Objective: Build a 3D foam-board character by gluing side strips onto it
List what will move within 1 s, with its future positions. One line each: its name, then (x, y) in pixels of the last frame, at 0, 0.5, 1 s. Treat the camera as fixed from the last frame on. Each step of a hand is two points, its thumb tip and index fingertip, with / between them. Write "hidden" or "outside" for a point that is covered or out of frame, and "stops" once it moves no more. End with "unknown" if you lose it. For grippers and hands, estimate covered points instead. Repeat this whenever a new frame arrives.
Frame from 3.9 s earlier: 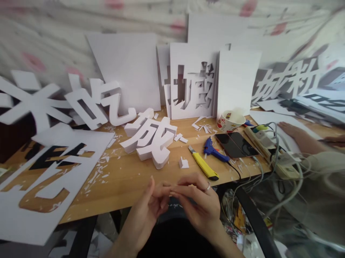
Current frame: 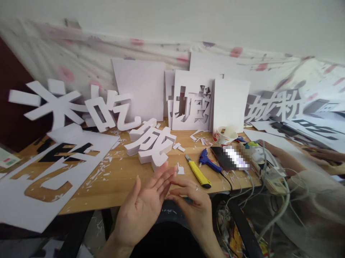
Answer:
left hand: (140, 172)/(168, 163) (152, 179)/(166, 171) (157, 188)/(156, 176)
right hand: (170, 192)/(170, 194) (183, 181)/(183, 174) (192, 177)/(197, 172)

